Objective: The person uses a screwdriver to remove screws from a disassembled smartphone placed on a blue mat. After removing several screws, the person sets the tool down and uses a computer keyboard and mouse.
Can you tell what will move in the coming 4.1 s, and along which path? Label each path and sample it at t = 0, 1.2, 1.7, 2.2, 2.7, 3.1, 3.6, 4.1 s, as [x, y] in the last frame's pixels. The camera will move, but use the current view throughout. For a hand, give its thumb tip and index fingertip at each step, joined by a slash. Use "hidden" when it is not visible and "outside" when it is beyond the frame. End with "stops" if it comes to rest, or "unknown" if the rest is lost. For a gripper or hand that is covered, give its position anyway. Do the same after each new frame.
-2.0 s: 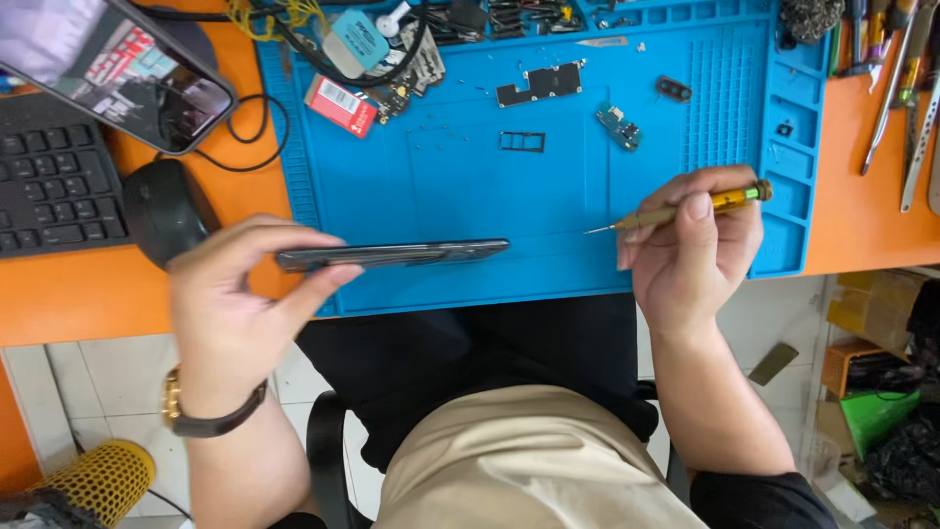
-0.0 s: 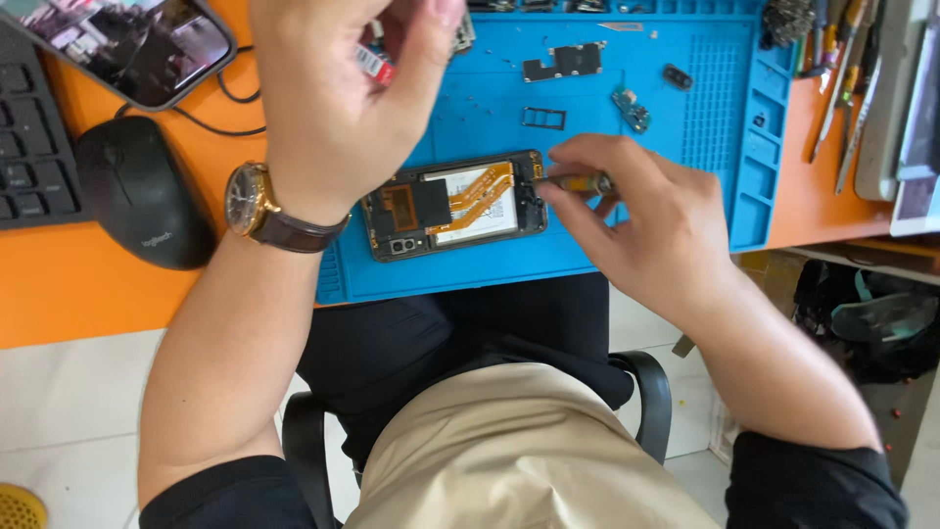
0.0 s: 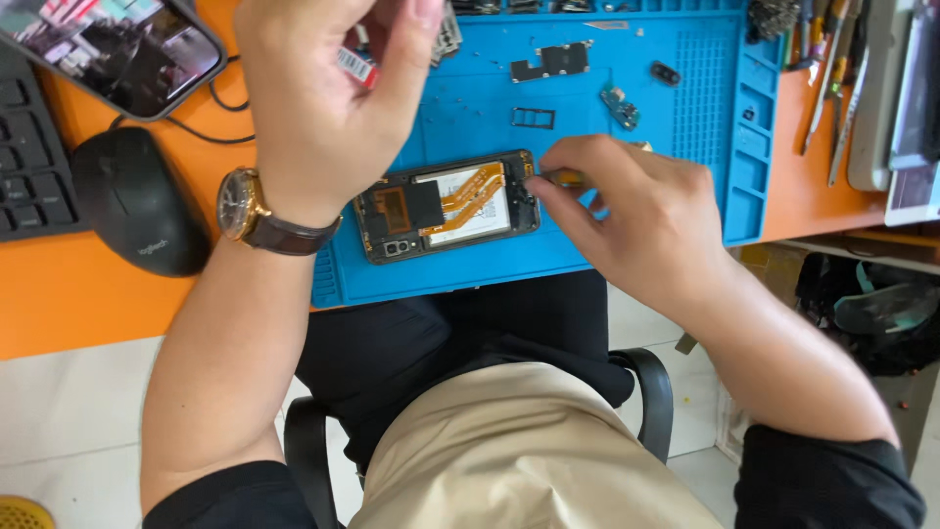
yellow precision screwdriver: [570, 178] [592, 171] [605, 170] [601, 164] [601, 171] [599, 171] [597, 171] [592, 150]
left hand: [421, 1]/[415, 37] [487, 105]/[488, 103] [490, 141]/[474, 137] [421, 92]/[405, 92] [419, 67]/[404, 78] [431, 82]/[427, 54] [435, 60]/[427, 55] [507, 162]/[499, 156]
right hand: [534, 182]/[553, 171] [555, 184]/[543, 190] [576, 163]/[570, 165] [556, 179]/[560, 185] [570, 209]/[549, 177] [566, 194]/[556, 177] [568, 193]/[558, 174] [561, 161]/[558, 161]

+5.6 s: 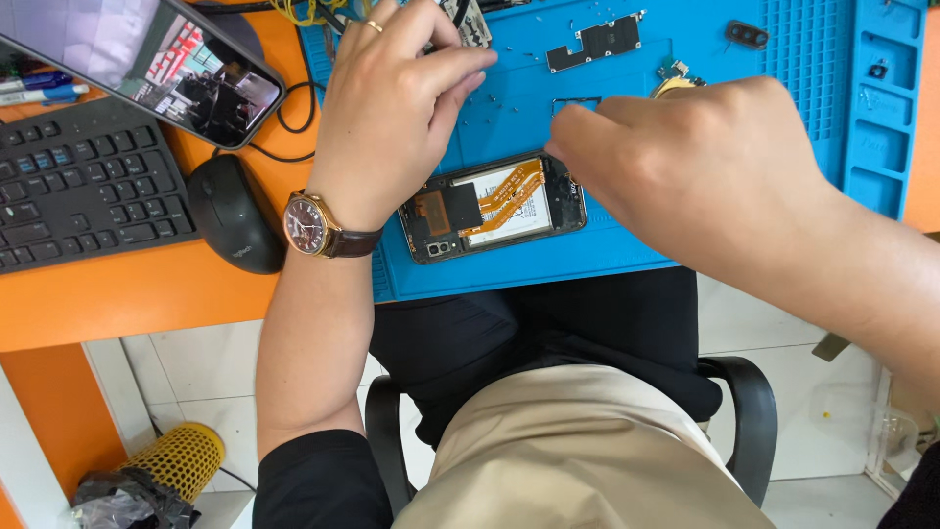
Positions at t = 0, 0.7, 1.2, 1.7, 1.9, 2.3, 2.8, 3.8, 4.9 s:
yellow precision screwdriver: [646, 110] [674, 110] [673, 110] [652, 118] [666, 114] [613, 119] [654, 108] [646, 163] [634, 182]
left hand: [479, 65]/[484, 55] [490, 55]/[492, 42] [465, 36]/[466, 4] [471, 33]/outside [497, 23]/outside [469, 57]/[480, 27] [507, 66]/[506, 44] [481, 109]/[466, 130] [477, 101]/[467, 109]
right hand: [610, 119]/[631, 162] [586, 148]/[631, 152] [590, 147]/[635, 156] [617, 129]/[631, 176] [633, 143]/[621, 168] [581, 151]/[574, 173] [630, 152]/[581, 123] [607, 173]/[607, 179] [570, 223]/[552, 183]

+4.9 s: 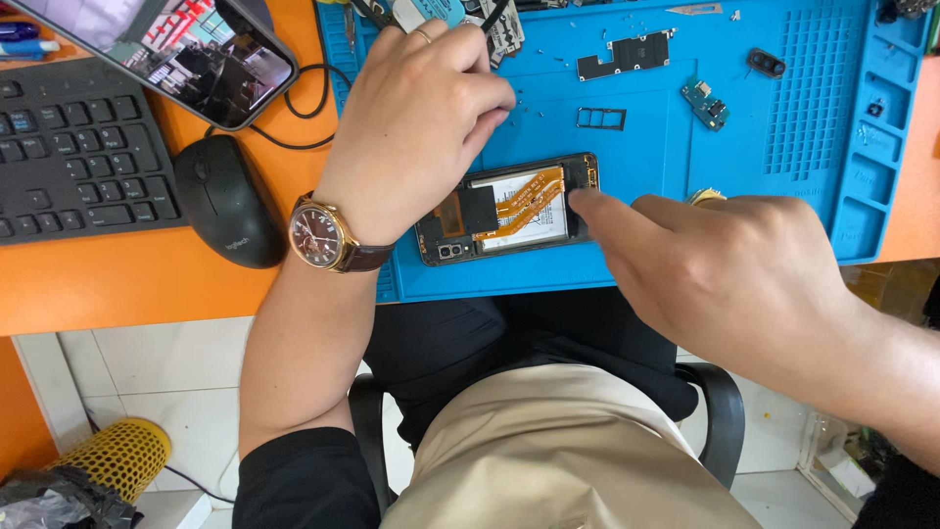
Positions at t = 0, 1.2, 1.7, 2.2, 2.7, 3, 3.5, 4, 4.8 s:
yellow precision screwdriver: [668, 203] [690, 186] [691, 190] [690, 200] [698, 198] [697, 190] [690, 198] [675, 222] [662, 233]
left hand: [504, 105]/[493, 112] [567, 201]/[568, 181] [521, 122]/[507, 122] [502, 128]/[493, 127] [495, 90]/[492, 82] [544, 132]/[545, 122] [558, 188]/[547, 185] [522, 99]/[510, 104] [511, 102]/[509, 99]
right hand: [598, 238]/[585, 198] [642, 203]/[624, 212] [636, 206]/[640, 215] [644, 207]/[641, 227] [649, 225]/[624, 203] [645, 220]/[632, 215] [633, 210]/[644, 232] [621, 236]/[652, 271] [653, 242]/[606, 261]

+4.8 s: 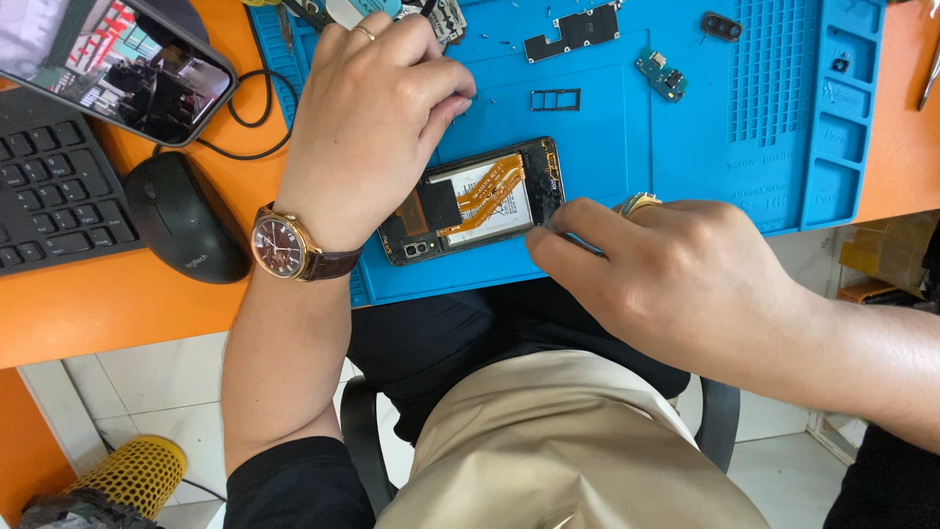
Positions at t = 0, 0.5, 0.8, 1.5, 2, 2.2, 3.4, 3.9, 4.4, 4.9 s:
yellow precision screwdriver: [620, 215] [628, 203] [621, 204] [627, 201] [632, 193] [628, 196] [644, 194] [657, 202] [655, 176] [665, 202]
left hand: [462, 92]/[459, 89] [457, 85]/[453, 92] [457, 78]/[458, 87] [450, 81]/[459, 94] [450, 78]/[454, 88] [451, 80]/[453, 90] [525, 186]/[515, 180] [537, 223]/[528, 219] [544, 207]/[535, 211] [550, 208]/[538, 215]
right hand: [613, 224]/[567, 248] [584, 223]/[570, 235] [587, 222]/[559, 230] [561, 238]/[577, 238] [572, 222]/[582, 227] [571, 243]/[560, 222] [593, 212]/[603, 225] [591, 218]/[630, 242] [601, 199]/[603, 207] [615, 239]/[596, 222]

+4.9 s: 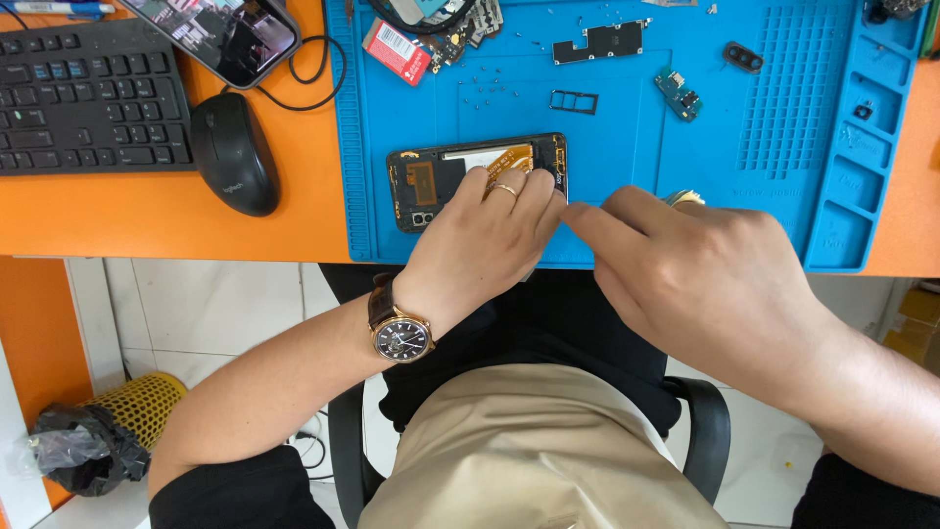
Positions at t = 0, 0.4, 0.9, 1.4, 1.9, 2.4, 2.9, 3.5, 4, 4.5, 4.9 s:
disassembled black smartphone: [477, 179] [477, 179] [477, 179] [477, 179] [477, 179] [477, 179] [477, 179] [477, 179] [501, 181] [549, 176] [473, 179]
yellow precision screwdriver: [649, 206] [647, 205] [627, 220] [633, 207] [630, 200] [660, 232] [915, 161] [883, 178] [880, 179] [906, 167] outside
left hand: [548, 202]/[537, 207] [548, 200]/[534, 208] [435, 85]/[437, 101] [435, 80]/[439, 89] [495, 197]/[491, 163] [551, 204]/[543, 202] [425, 97]/[407, 104] [424, 92]/[426, 73] [547, 225]/[527, 134] [479, 189]/[455, 174] [425, 188]/[379, 207]
right hand: [598, 234]/[583, 216] [574, 234]/[578, 211] [580, 238]/[577, 217] [584, 233]/[581, 207] [572, 222]/[569, 200] [635, 231]/[635, 226] [926, 149]/[926, 156] [890, 162]/[893, 169] [886, 163]/[891, 167] outside/[929, 159] outside

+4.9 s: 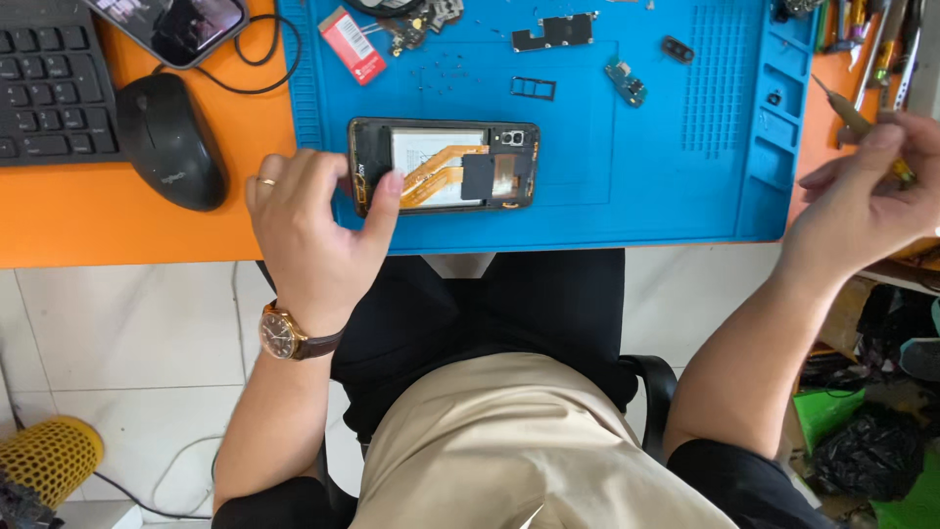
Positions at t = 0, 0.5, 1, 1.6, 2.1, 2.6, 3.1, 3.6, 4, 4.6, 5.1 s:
yellow precision screwdriver: [867, 135] [792, 162] [666, 142] [636, 161] [586, 154] [548, 81] [519, 102] [515, 166] [516, 178] [527, 182] [558, 173]
left hand: [397, 174]/[348, 196] [381, 167]/[342, 220] [408, 213]/[380, 226] [409, 200]/[394, 191] [424, 194]/[405, 157] [457, 181]/[447, 143] [459, 182]/[445, 142] [446, 181]/[433, 162] [444, 180]/[432, 181] [453, 188]/[441, 164] [497, 222]/[483, 163]
right hand: [893, 131]/[879, 123] [805, 147]/[806, 159] [667, 137]/[669, 135] [633, 156]/[644, 154] [555, 142]/[579, 125] [525, 87]/[526, 81] [509, 95]/[504, 81] [525, 160]/[512, 167] [514, 175]/[505, 174] [519, 177]/[513, 171] [538, 168]/[541, 154]

